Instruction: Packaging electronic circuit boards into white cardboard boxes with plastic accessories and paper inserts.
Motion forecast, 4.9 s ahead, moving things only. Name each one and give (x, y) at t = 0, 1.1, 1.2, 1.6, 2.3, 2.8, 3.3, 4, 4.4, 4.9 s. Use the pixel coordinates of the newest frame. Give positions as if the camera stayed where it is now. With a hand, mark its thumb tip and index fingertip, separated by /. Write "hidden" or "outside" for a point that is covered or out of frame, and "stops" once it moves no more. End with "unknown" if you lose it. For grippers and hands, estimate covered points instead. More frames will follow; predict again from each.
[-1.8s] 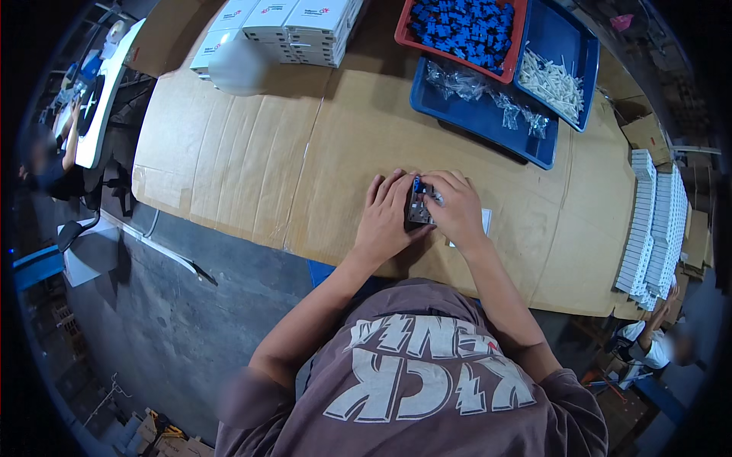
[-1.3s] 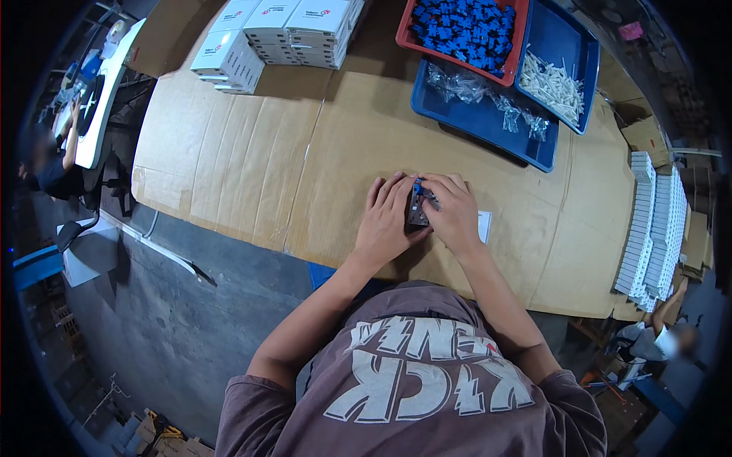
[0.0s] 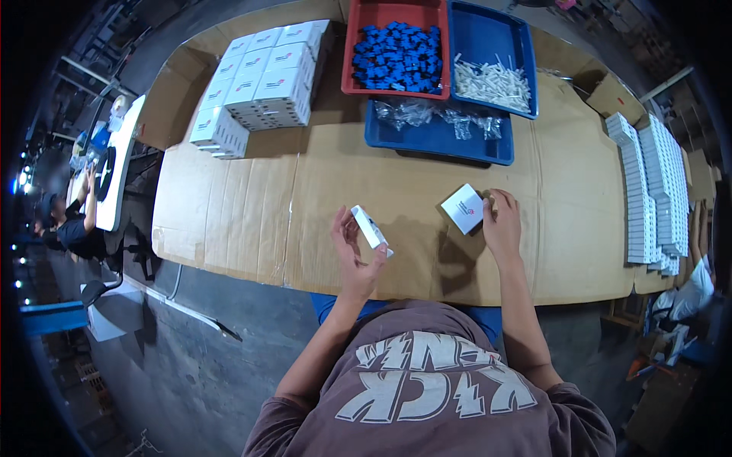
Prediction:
white plastic box base with blue connector and accessories: (371, 231) (413, 249) (413, 250) (414, 251) (418, 255) (412, 253) (402, 269) (423, 258) (436, 272) (446, 287)
white box lid with logo: (463, 208) (424, 220) (422, 221) (413, 231) (414, 237) (408, 239) (416, 266) (429, 259) (442, 274) (451, 289)
left hand: (382, 243)/(350, 209) (384, 225)/(422, 224) (384, 226)/(421, 225) (384, 229)/(420, 226) (389, 232)/(422, 229) (384, 232)/(416, 227) (379, 238)/(416, 234) (429, 269)/(432, 234) (443, 298)/(448, 238) (443, 306)/(466, 249)
right hand: (483, 203)/(488, 196) (439, 219)/(415, 204) (432, 226)/(411, 210) (422, 238)/(406, 222) (419, 237)/(403, 232) (411, 239)/(398, 231) (422, 300)/(402, 244) (428, 295)/(435, 233) (436, 290)/(443, 208) (472, 280)/(449, 254)

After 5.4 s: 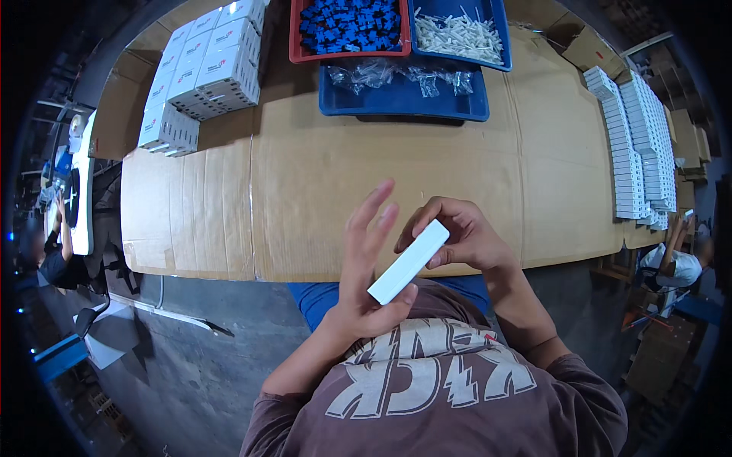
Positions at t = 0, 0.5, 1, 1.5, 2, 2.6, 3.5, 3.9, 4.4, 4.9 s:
white plastic box base with blue connector and accessories: (406, 260) (401, 200) (413, 221) (415, 229) (415, 230) (400, 215) (408, 206) (407, 206) (403, 212) (413, 191)
white box lid with logo: (412, 265) (417, 213) (417, 233) (417, 240) (418, 242) (407, 223) (412, 218) (410, 220) (407, 217) (401, 190)
left hand: (409, 282)/(399, 207) (393, 235)/(373, 202) (412, 248)/(399, 213) (412, 253)/(401, 219) (410, 255)/(402, 223) (402, 241)/(387, 214) (403, 235)/(386, 210) (400, 233)/(383, 207) (372, 222)/(401, 223) (397, 229)/(387, 197)
right hand: (427, 266)/(415, 229) (429, 222)/(429, 175) (430, 247)/(425, 210) (428, 253)/(427, 219) (426, 254)/(426, 221) (426, 223)/(426, 182) (428, 219)/(428, 188) (422, 230)/(423, 198) (419, 221)/(417, 183) (393, 230)/(418, 162)

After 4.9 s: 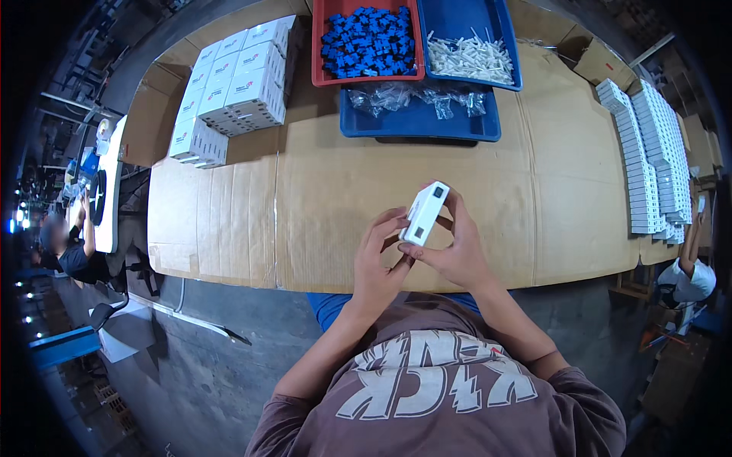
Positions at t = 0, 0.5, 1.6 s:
white plastic box base with blue connector and accessories: (429, 214) (468, 204) (643, 115)
white box lid with logo: (419, 213) (474, 208) (643, 118)
left hand: (414, 249)/(406, 219) (428, 260)/(428, 240) (501, 251)/(502, 226)
right hand: (410, 250)/(435, 187) (458, 233)/(483, 185) (634, 106)/(651, 122)

